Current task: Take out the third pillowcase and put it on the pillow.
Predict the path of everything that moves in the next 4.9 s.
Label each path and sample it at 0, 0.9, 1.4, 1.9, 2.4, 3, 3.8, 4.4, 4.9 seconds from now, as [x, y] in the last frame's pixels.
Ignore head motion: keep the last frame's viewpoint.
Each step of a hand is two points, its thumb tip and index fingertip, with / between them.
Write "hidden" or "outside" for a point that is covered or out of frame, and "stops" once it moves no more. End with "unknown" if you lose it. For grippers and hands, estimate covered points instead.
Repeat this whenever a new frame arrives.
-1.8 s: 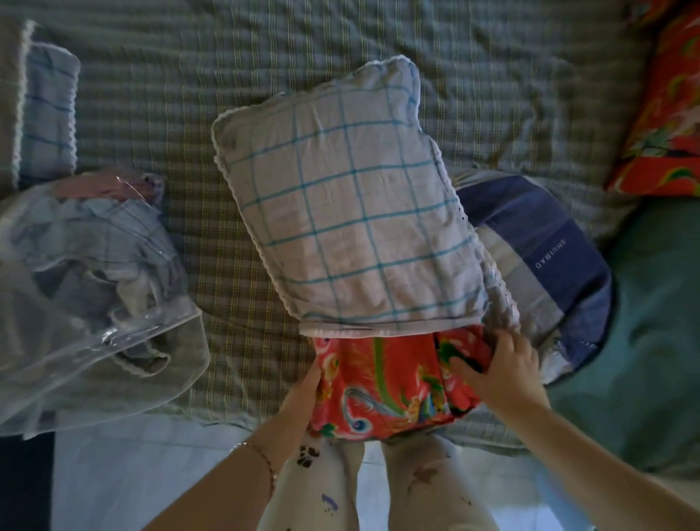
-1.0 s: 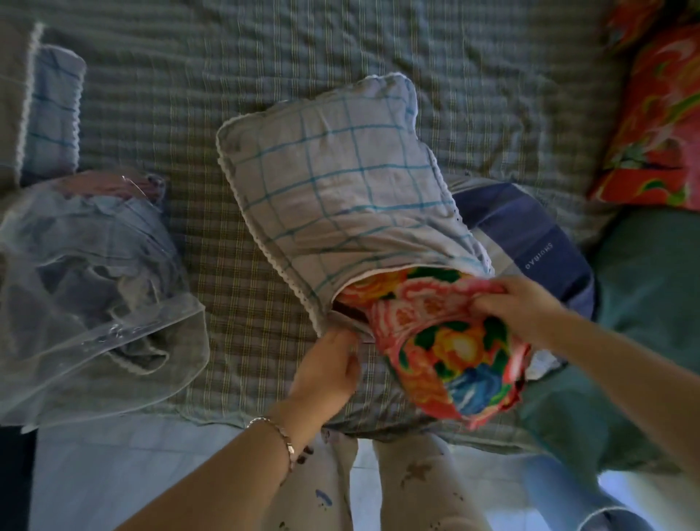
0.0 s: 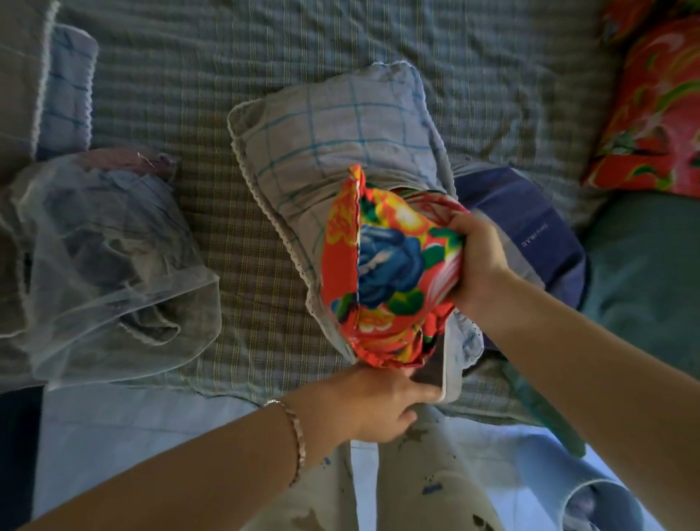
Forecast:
grey pillowcase with blue checks: [339, 153] [351, 160] [355, 154] [346, 181] [348, 179] [347, 187] [358, 199] stops
red floral pillow: [388, 274] [395, 280] [375, 274] [462, 275] [406, 274] [366, 292] [376, 292] [408, 296] [421, 290]
left hand: [416, 407]/[444, 386] [466, 395]/[440, 394] [474, 394]/[487, 358] [351, 383]/[332, 387] [331, 344]/[324, 353] [297, 355]/[284, 366] [433, 311]/[421, 290] [447, 327]/[443, 317] [439, 345]/[426, 361]
right hand: [433, 227]/[405, 217] [429, 259]/[401, 260] [408, 252]/[380, 253] [490, 232]/[474, 241] [342, 343]/[345, 279] [280, 356]/[275, 339] [463, 354]/[453, 363] [476, 366]/[477, 378] [489, 336]/[497, 346]

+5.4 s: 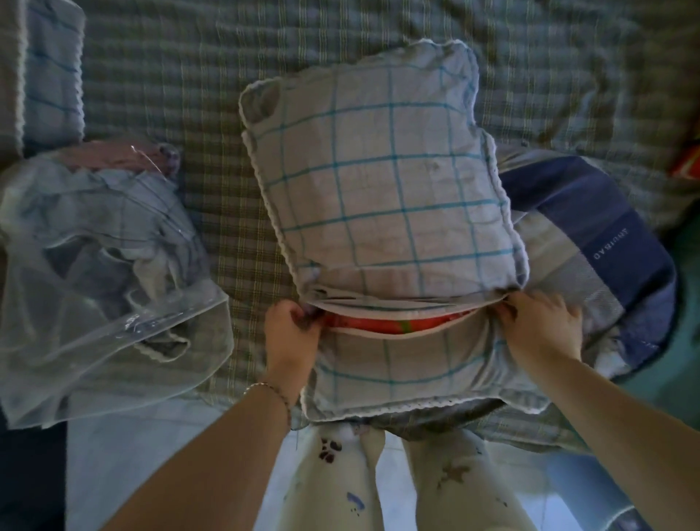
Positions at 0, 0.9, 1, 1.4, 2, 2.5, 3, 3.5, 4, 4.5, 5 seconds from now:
grey pillowcase with blue checks: [388, 230] [379, 228] [380, 227] [375, 234] [389, 228] [383, 227] [375, 286] hidden hidden hidden outside
left hand: [318, 320]/[307, 319] [317, 328]/[321, 333] [317, 327]/[320, 338] [272, 324]/[273, 339] [423, 362]/[413, 358] [347, 311]/[316, 329] [269, 228]/[272, 254] unknown
right hand: [500, 299]/[507, 303] [327, 329]/[333, 329] [326, 325]/[330, 325] [431, 346]/[418, 363] [519, 333]/[509, 352] [448, 323]/[470, 330] [511, 292]/[526, 300] unknown

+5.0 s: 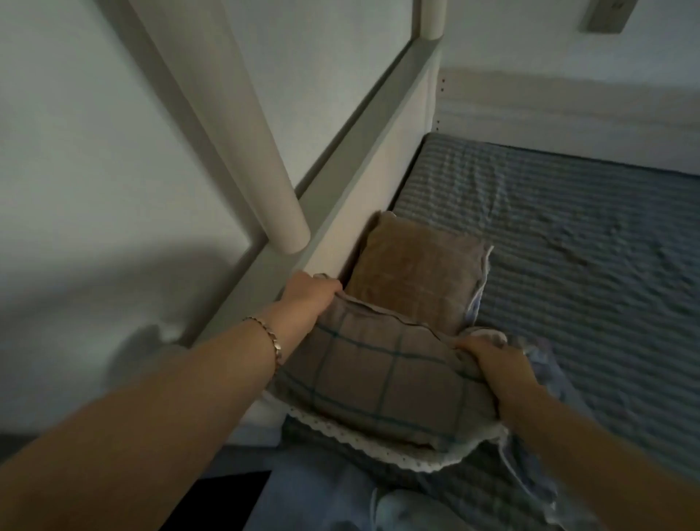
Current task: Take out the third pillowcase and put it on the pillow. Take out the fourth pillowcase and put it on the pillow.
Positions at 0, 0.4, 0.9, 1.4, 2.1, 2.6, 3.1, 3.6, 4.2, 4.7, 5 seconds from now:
grey pillowcase with blue checks: [383, 378] [402, 311] [413, 310] [394, 324] [409, 273] [411, 287] [406, 300] [401, 301] [395, 313] [401, 306] [400, 309]
left hand: [343, 288]/[328, 291] [401, 202]/[405, 202] [379, 286]/[364, 298] [333, 314]/[329, 312] [378, 212]/[364, 213] [430, 240]/[429, 221] [428, 262]/[425, 241] [401, 286]/[398, 265] [342, 304]/[325, 314] [440, 264]/[444, 246] [447, 257]/[442, 241]
right hand: [454, 336]/[459, 346] [487, 229]/[473, 231] [448, 310]/[467, 339] [411, 368]/[427, 373] [461, 247]/[463, 251] [433, 235]/[448, 220] [429, 260]/[443, 249] [407, 290]/[427, 283] [442, 365]/[433, 381] [439, 290]/[450, 278] [459, 319]/[461, 324]

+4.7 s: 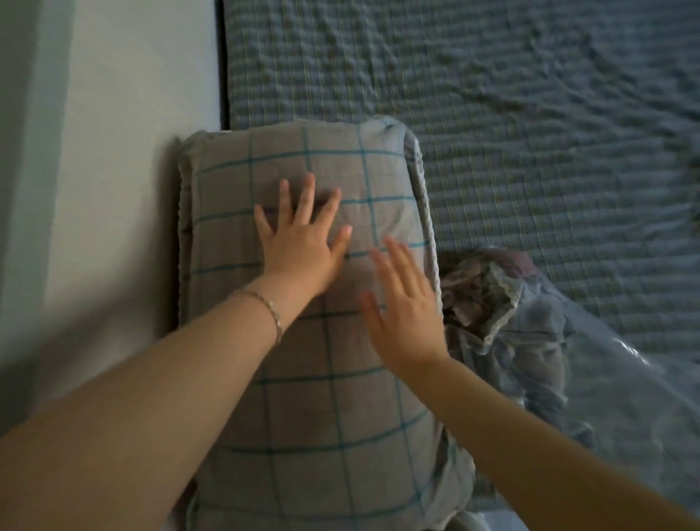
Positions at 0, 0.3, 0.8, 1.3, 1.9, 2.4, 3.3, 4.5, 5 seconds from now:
grey pillowcase with blue checks: [317, 323] [318, 317] [316, 289] stops
clear plastic bag of linens: [547, 356] [547, 356] [547, 356] [553, 365] [551, 336] [647, 380] stops
grey pillowcase with dark plaid: hidden hidden [572, 386] [557, 405] hidden hidden hidden hidden hidden
left hand: [346, 227]/[338, 188] [351, 205]/[329, 174] outside/[657, 413] [610, 382]/[629, 402] [597, 330]/[565, 334] unknown
right hand: [367, 287]/[375, 249] [414, 303]/[416, 299] outside [555, 434]/[556, 395] outside unknown

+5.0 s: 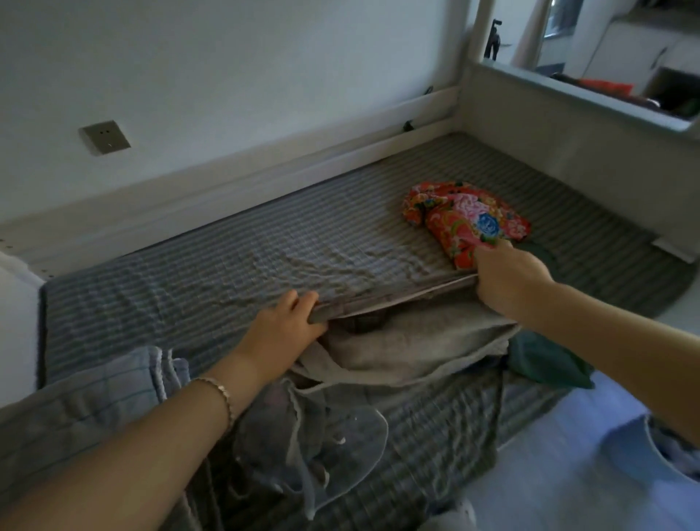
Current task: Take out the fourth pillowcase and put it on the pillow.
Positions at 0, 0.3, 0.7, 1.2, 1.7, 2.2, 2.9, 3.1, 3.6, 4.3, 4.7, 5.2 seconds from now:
grey pillowcase with dark plaid: [405, 334] [432, 339] [476, 323] [461, 287] [427, 295] [451, 302] [453, 305] [453, 293] [451, 289] [450, 302] [427, 235] [460, 244]
green pillow: [541, 339] [541, 339] [541, 339] [541, 339] [541, 339] [527, 254] [525, 272] [531, 257] [532, 261] [537, 233] [560, 196] [639, 135]
left hand: [301, 351]/[318, 326] [365, 291]/[370, 282] [447, 308]/[446, 294] [428, 288]/[418, 271] [407, 282]/[389, 268] [464, 304]/[452, 292] [453, 297]/[441, 295] [487, 276]/[472, 298] [495, 287]/[483, 290] [429, 281]/[424, 265] [411, 249]/[420, 214] [450, 250]/[484, 218]
right hand: [484, 272]/[480, 260] [480, 293]/[466, 287] [515, 289]/[503, 292] [474, 265]/[475, 247] [455, 331]/[447, 334] [487, 301]/[519, 287] [535, 296]/[519, 295] [527, 304]/[521, 290] [522, 268]/[517, 289] [531, 277]/[518, 262] [526, 263]/[498, 248] [494, 271]/[475, 243]

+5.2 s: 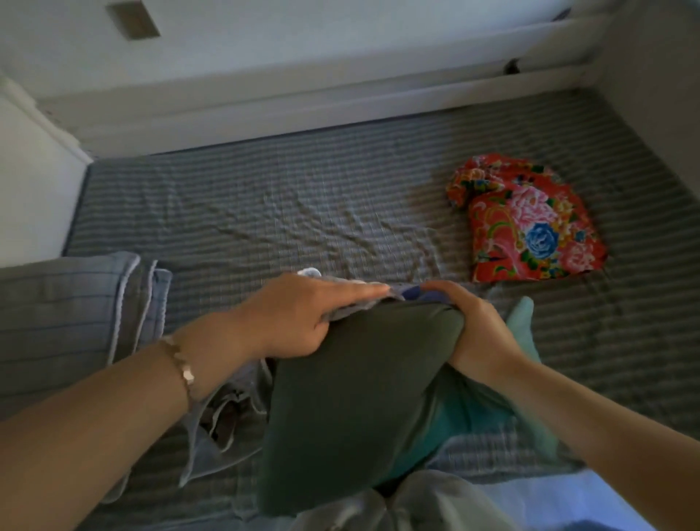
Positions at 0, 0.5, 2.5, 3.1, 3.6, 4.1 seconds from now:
grey pillowcase with dark plaid: [345, 296] [436, 264] [420, 271] [401, 279] [385, 286] [369, 296]
green pillow: [377, 394] [463, 371] [484, 369] hidden hidden [386, 407]
left hand: [333, 298]/[399, 270] [283, 294]/[289, 262] [329, 316]/[326, 298] unknown
right hand: [417, 337]/[412, 289] [489, 343]/[484, 303] [485, 315]/[477, 279] unknown

